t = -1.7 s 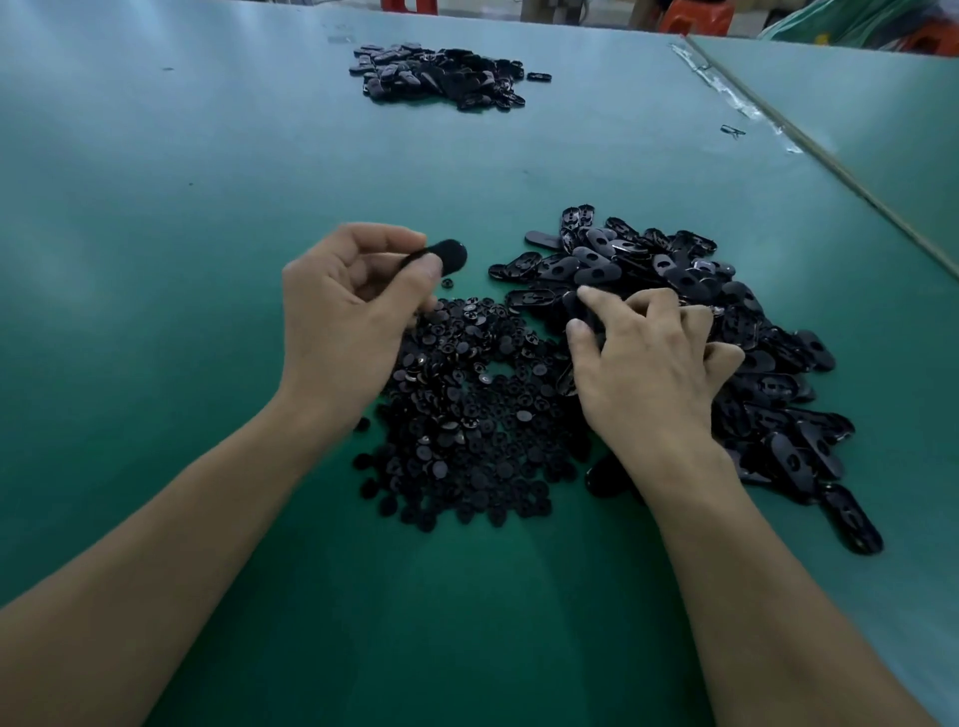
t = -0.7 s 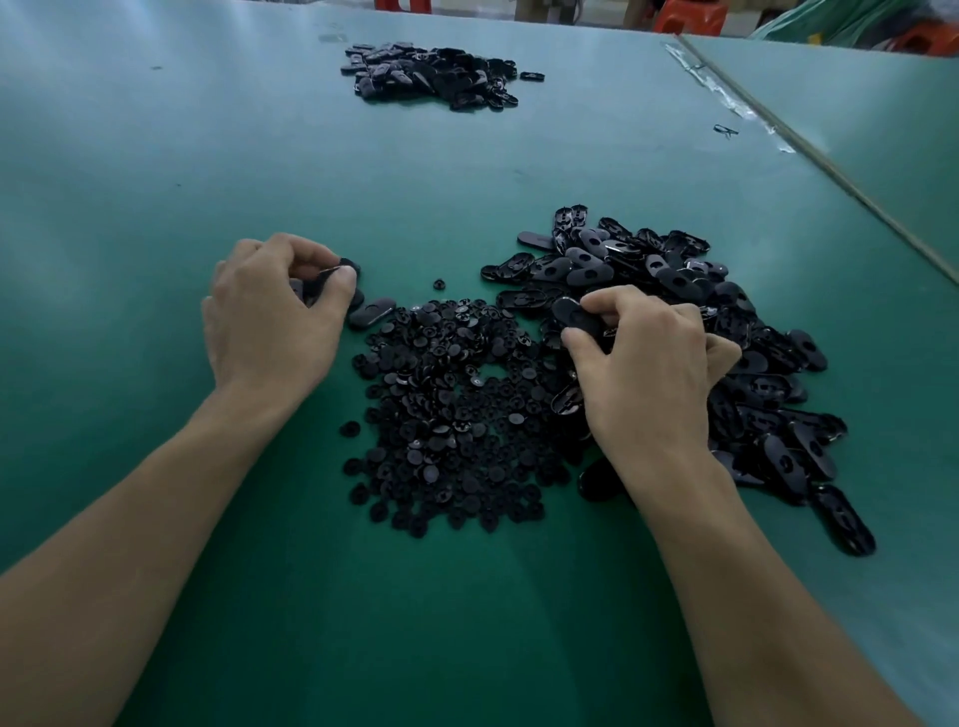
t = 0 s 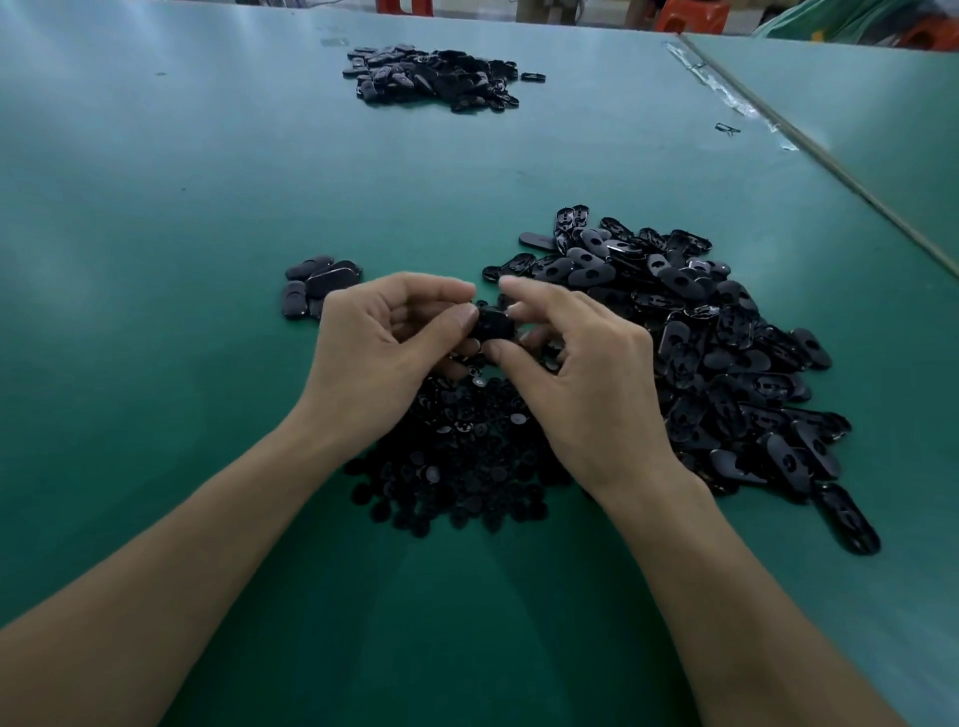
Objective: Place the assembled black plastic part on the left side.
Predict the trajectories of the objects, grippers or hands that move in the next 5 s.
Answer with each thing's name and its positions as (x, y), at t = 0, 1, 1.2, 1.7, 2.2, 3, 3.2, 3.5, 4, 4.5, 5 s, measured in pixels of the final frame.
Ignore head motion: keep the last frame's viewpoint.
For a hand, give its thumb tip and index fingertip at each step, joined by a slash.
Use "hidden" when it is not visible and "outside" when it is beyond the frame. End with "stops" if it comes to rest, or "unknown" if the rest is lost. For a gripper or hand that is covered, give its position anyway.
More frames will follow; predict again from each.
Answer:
black oval plastic part: (489, 324) (464, 306) (465, 308) (466, 309) (468, 310) (476, 316) (474, 319) (478, 323) (479, 329) (483, 331) (469, 323)
left hand: (466, 311)/(471, 293) (448, 304)/(452, 289) (450, 307)/(454, 292) (451, 308)/(454, 293) (452, 309)/(456, 296) (462, 317)/(463, 300) (474, 328)/(476, 308) (476, 331)/(480, 309) (488, 341)/(490, 317) (492, 349)/(492, 318) (481, 323)/(485, 308)
right hand: (492, 337)/(503, 282) (487, 355)/(505, 349) (505, 360)/(508, 353) (494, 364)/(510, 351) (504, 360)/(500, 349) (505, 333)/(502, 311) (495, 337)/(485, 325) (510, 329)/(489, 301) (499, 336)/(487, 326) (498, 335)/(504, 335) (495, 340)/(480, 315)

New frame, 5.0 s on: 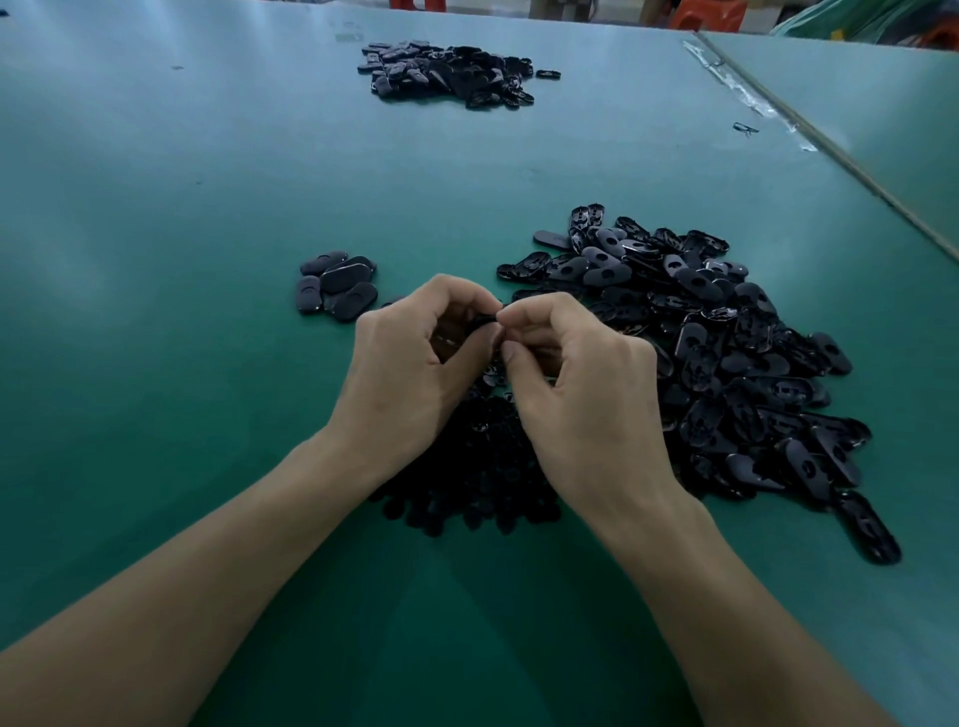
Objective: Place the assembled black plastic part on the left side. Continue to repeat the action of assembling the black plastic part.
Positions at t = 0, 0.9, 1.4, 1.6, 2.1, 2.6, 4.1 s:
black oval plastic part: (485, 321) (500, 324) (504, 325) (505, 325) (510, 321) (494, 292) hidden
black oval plastic part: hidden hidden hidden hidden hidden (622, 343) (535, 322)
left hand: (497, 321)/(503, 306) (502, 334)/(500, 310) (500, 339)/(503, 313) (503, 338)/(502, 310) (501, 329)/(496, 309) (470, 283)/(473, 270) (328, 233)/(368, 266)
right hand: (511, 339)/(497, 313) (514, 340)/(508, 313) (519, 337)/(513, 326) (521, 334)/(513, 320) (544, 302)/(536, 285) (611, 330)/(603, 319) (535, 318)/(530, 294)

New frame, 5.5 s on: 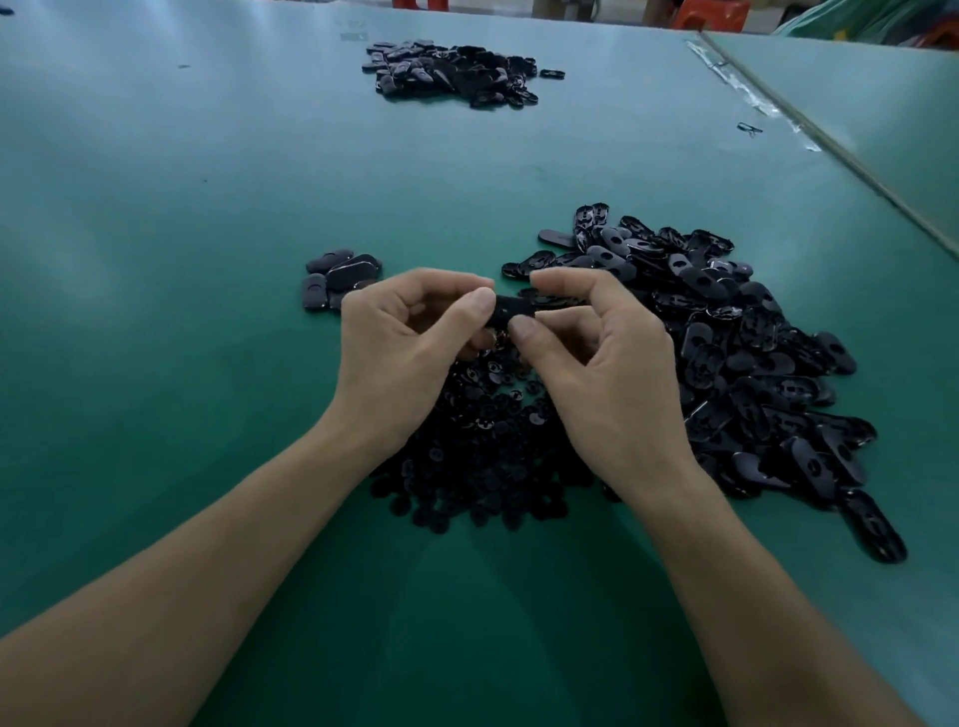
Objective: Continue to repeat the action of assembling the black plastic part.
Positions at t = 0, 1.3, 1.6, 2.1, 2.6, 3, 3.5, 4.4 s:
black oval plastic part: (508, 312) (480, 295) (482, 300) (509, 314) (507, 323) (506, 322) (511, 324) (512, 318)
left hand: (484, 288)/(494, 284) (465, 291)/(470, 275) (468, 292)/(474, 278) (499, 320)/(508, 295) (510, 334)/(517, 309) (512, 333)/(514, 300) (513, 341)/(521, 312) (513, 332)/(512, 296)
right hand: (515, 320)/(528, 287) (511, 339)/(509, 338) (524, 332)/(510, 320) (529, 327)/(522, 322) (526, 331)/(513, 322) (523, 333)/(513, 329) (528, 330)/(524, 321) (522, 333)/(523, 309)

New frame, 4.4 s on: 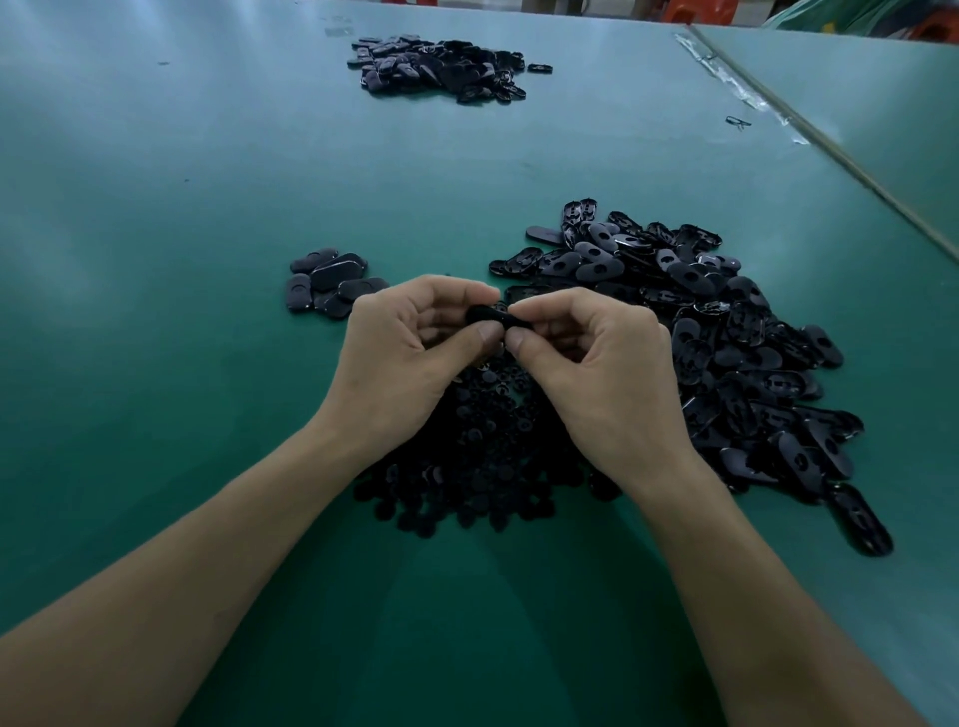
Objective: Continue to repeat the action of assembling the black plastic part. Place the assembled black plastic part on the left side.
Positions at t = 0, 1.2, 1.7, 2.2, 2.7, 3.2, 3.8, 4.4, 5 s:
black oval plastic part: (498, 316) (495, 322) (419, 264) (387, 272) stops
black oval plastic part: hidden hidden (622, 331) (641, 297) (542, 310) (500, 315) (483, 301) (486, 307) (492, 314)
left hand: (499, 330)/(498, 294) (494, 327)/(489, 299) (413, 267)/(408, 249) (355, 270)/(321, 234) (471, 290)/(473, 299) (487, 307)/(483, 298) (467, 305)/(471, 286) (469, 308)/(472, 293) (482, 322)/(482, 296)
right hand: (509, 331)/(510, 307) (530, 309)/(523, 296) (626, 325)/(616, 312) (648, 292)/(636, 276) (532, 315)/(541, 304) (501, 326)/(508, 294) (497, 351)/(504, 340) (506, 346)/(513, 355) (533, 319)/(528, 302)

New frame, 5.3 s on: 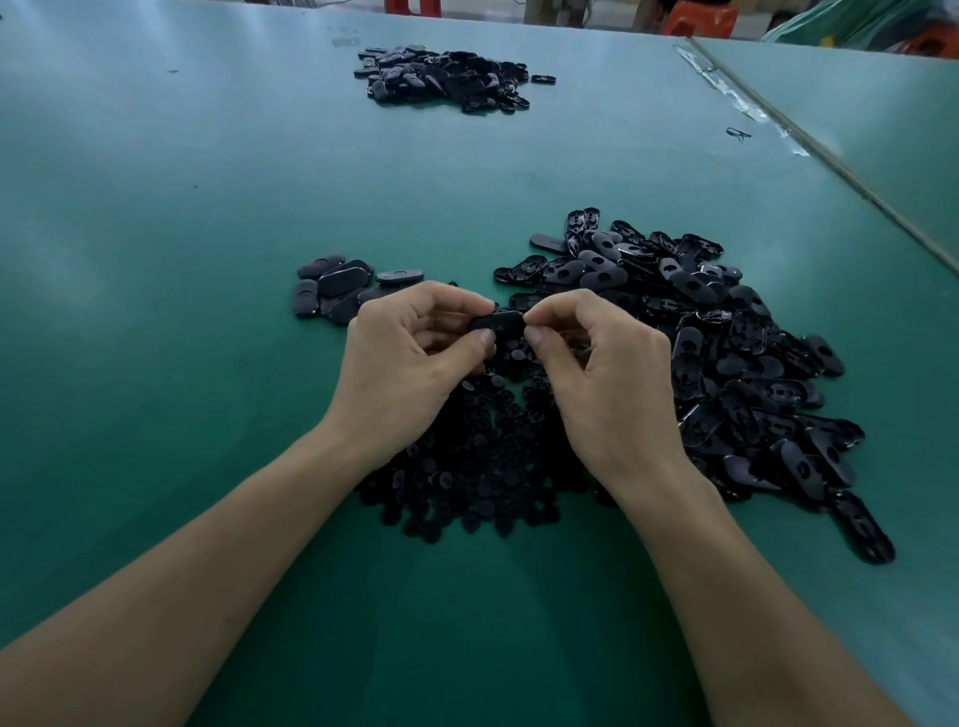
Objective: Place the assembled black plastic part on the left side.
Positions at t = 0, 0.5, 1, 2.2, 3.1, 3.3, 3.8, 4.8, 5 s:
left hand: (493, 336)/(495, 309) (498, 335)/(500, 306) (495, 335)/(495, 308) (502, 343)/(504, 312) (506, 353)/(512, 324) (503, 353)/(511, 324) (494, 335)/(497, 313) (499, 341)/(499, 311) (492, 331)/(489, 307)
right hand: (534, 326)/(525, 321) (535, 319)/(521, 299) (534, 320)/(532, 301) (518, 334)/(508, 322) (518, 338)/(536, 344) (518, 338)/(527, 343) (504, 338)/(497, 330) (517, 337)/(511, 325) (514, 337)/(514, 309)

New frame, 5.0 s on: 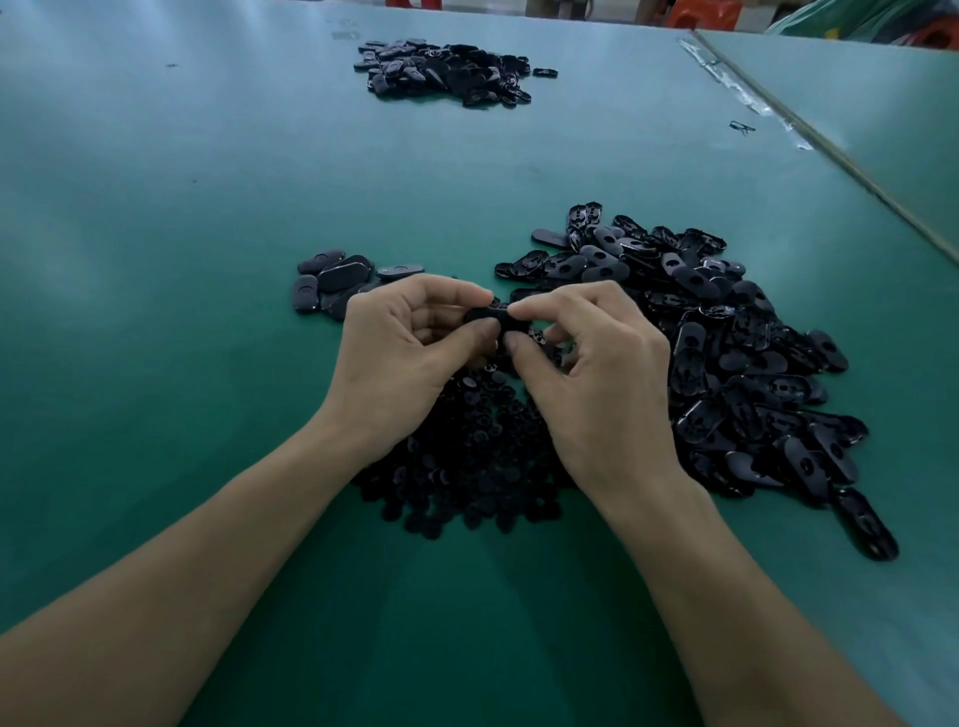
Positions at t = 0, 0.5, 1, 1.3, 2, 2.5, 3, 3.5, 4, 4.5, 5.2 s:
left hand: (492, 327)/(489, 303) (493, 332)/(493, 310) (498, 343)/(499, 315) (496, 332)/(495, 304) (499, 336)/(496, 301) (495, 330)/(490, 302) (477, 316)/(481, 299) (479, 317)/(481, 298) (479, 317)/(482, 298) (489, 330)/(495, 307) (504, 352)/(512, 320)
right hand: (514, 333)/(515, 305) (511, 327)/(501, 317) (514, 331)/(505, 324) (512, 328)/(498, 305) (515, 331)/(510, 308) (515, 331)/(506, 299) (520, 321)/(512, 304) (526, 313)/(530, 281) (533, 311)/(534, 290) (518, 327)/(511, 308) (519, 331)/(516, 323)

